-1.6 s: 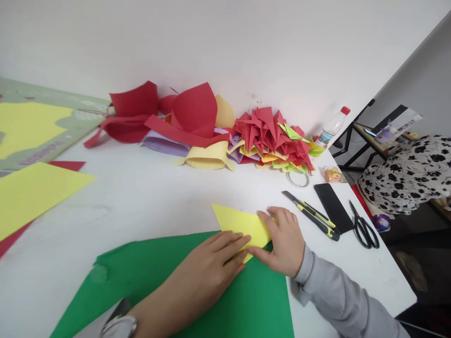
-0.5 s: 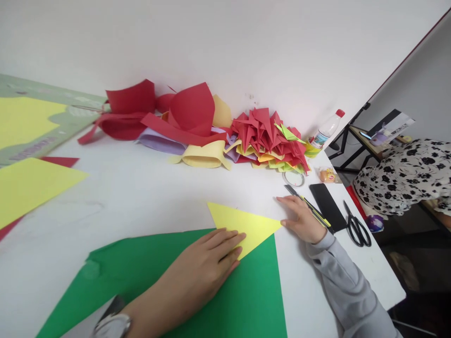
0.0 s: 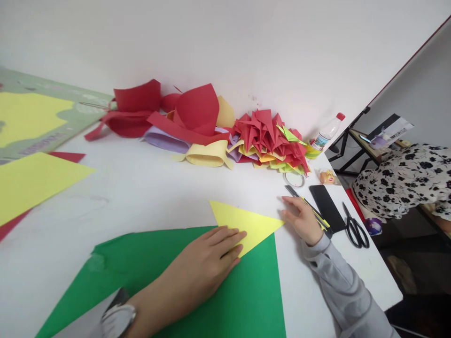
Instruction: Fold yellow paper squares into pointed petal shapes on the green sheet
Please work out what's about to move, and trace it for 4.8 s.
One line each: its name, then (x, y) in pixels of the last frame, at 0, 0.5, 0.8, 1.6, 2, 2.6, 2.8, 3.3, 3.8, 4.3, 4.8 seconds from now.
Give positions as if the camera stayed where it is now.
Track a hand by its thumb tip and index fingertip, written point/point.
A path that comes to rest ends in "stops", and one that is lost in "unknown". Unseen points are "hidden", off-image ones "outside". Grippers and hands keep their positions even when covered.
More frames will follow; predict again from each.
folded yellow paper square: (245, 224) (241, 222) (234, 221) (234, 222) (232, 221) (235, 223) (234, 223) (231, 220) (230, 223) (231, 223) (222, 215)
left hand: (240, 254)/(243, 253) (234, 253)/(242, 249) (225, 255)/(238, 251) (226, 263)/(235, 258) (218, 265)/(237, 262) (218, 264)/(236, 260) (221, 262)/(234, 262) (220, 257)/(228, 254) (225, 259)/(230, 259) (216, 262)/(228, 259) (197, 251)/(215, 249)
right hand: (282, 213)/(278, 199) (253, 240)/(252, 241) (252, 245)/(245, 246) (253, 244)/(245, 244) (250, 243)/(247, 246) (276, 230)/(273, 233) (279, 227)/(274, 232) (240, 245)/(240, 235) (235, 254)/(232, 252) (244, 246)/(237, 242) (270, 221)/(261, 217)

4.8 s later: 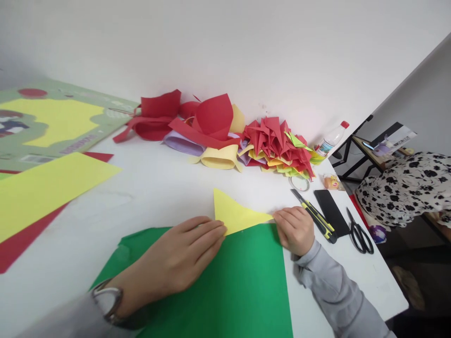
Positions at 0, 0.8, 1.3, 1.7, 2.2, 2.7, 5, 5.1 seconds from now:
folded yellow paper square: (235, 214) (240, 219) (242, 221) (242, 221) (241, 221) (242, 222) hidden (221, 188)
left hand: (215, 245)/(229, 245) (221, 252)/(234, 249) (234, 262)/(242, 261) (231, 257)/(238, 259) (227, 256)/(244, 254) (225, 249)/(235, 253) unknown
right hand: (278, 222)/(269, 218) (254, 239)/(249, 229) (245, 251)/(242, 252) (252, 246)/(247, 243) (257, 243)/(249, 239) (257, 242)/(249, 238) (285, 205)/(282, 205) (285, 202)/(281, 205)

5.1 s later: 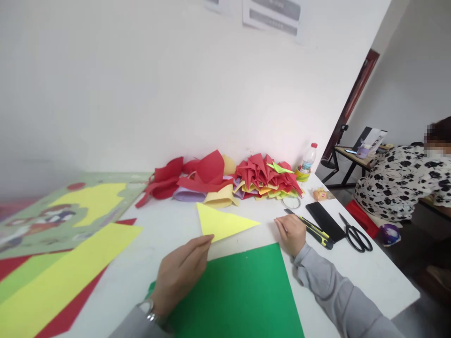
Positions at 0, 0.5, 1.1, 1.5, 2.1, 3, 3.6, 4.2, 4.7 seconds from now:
folded yellow paper square: (221, 223) (244, 206) (245, 205) (245, 206) stops
left hand: (205, 248)/(214, 243) (232, 225)/(237, 227) (232, 229)/(236, 225) (242, 227)/(239, 239) (243, 227)/(238, 239) (243, 229)/(239, 238) (245, 229)/(241, 240) (244, 230)/(240, 241) (241, 232)/(233, 245)
right hand: (277, 221)/(275, 225) (247, 210)/(232, 232) (239, 218)/(239, 232) (235, 223)/(237, 227) (237, 223)/(237, 226) (239, 220)/(241, 222) stops

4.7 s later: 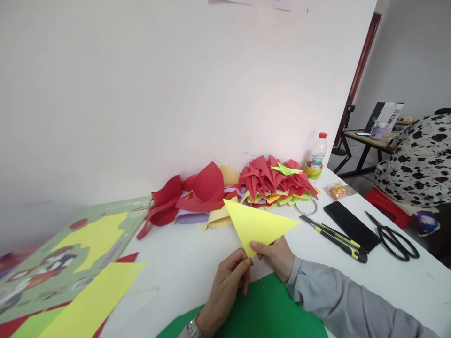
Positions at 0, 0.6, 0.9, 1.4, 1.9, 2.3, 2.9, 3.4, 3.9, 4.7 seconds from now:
folded yellow paper square: (256, 226) (247, 251) (237, 242) (253, 259) (252, 259) (251, 259) (248, 256) (247, 256) (247, 257) (247, 262)
left hand: (253, 257)/(247, 274) (244, 247)/(245, 232) (237, 239)/(241, 224) (258, 266)/(257, 235) (256, 265)/(256, 234) (253, 261)/(253, 232) (247, 252)/(247, 228) (247, 251)/(245, 229) (246, 251)/(244, 226) (253, 260)/(250, 231)
right hand: (249, 242)/(253, 242) (249, 254)/(244, 241) (253, 247)/(244, 235) (254, 256)/(248, 240) (248, 258)/(251, 242) (250, 257)/(251, 241) (245, 268)/(248, 243) (244, 269)/(248, 244) (245, 266)/(248, 244) (247, 258)/(250, 244)

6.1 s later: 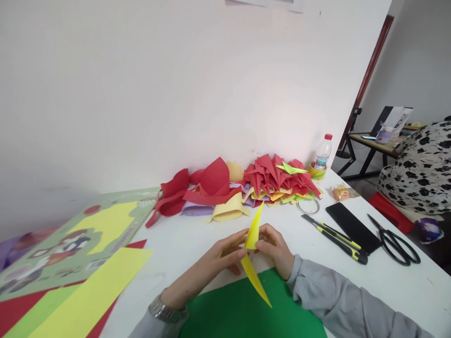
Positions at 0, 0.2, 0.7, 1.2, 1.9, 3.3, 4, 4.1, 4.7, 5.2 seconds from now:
folded yellow paper square: (251, 252) (250, 248) (252, 252) (252, 249) (253, 246) (243, 242) (243, 244) (245, 244) (253, 257) (246, 259)
left hand: (251, 248)/(257, 228) (248, 246)/(257, 229) (251, 248)/(257, 230) (251, 248)/(256, 228) (247, 243)/(249, 226) (248, 239)/(245, 215) (244, 254)/(244, 217) (247, 252)/(245, 217) (247, 254)/(242, 219) (236, 250)/(241, 234)
right hand: (253, 244)/(255, 238) (259, 238)/(259, 233) (247, 262)/(248, 251) (248, 259)/(250, 251) (253, 249)/(250, 251) (250, 243)/(250, 248) (253, 258)/(248, 235) (254, 259)/(247, 238) (257, 245)/(250, 234) (262, 244)/(254, 235)

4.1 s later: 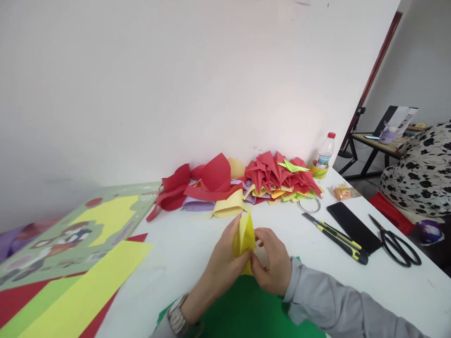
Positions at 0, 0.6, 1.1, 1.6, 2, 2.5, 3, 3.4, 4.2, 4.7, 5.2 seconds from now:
folded yellow paper square: (245, 241) (254, 255) (247, 256) (258, 248) (256, 262) (263, 260) (260, 272) (253, 279) (253, 269) (244, 266) (238, 273)
left hand: (248, 248)/(245, 214) (247, 251)/(243, 216) (237, 247)/(241, 231) (240, 266)/(244, 230) (239, 220)/(251, 227) (241, 224)/(248, 226) (241, 223)/(252, 226) (243, 224)/(254, 232) (243, 226)/(250, 226) (235, 222)/(240, 229) (237, 222)/(240, 214)
right hand: (254, 256)/(248, 235) (257, 242)/(251, 231) (263, 242)/(255, 232) (265, 243)/(253, 237) (255, 248)/(249, 243) (261, 240)/(257, 236) (258, 247)/(252, 241) (261, 246)/(252, 242) (263, 240)/(257, 231) (261, 227)/(261, 234) (246, 245)/(248, 246)

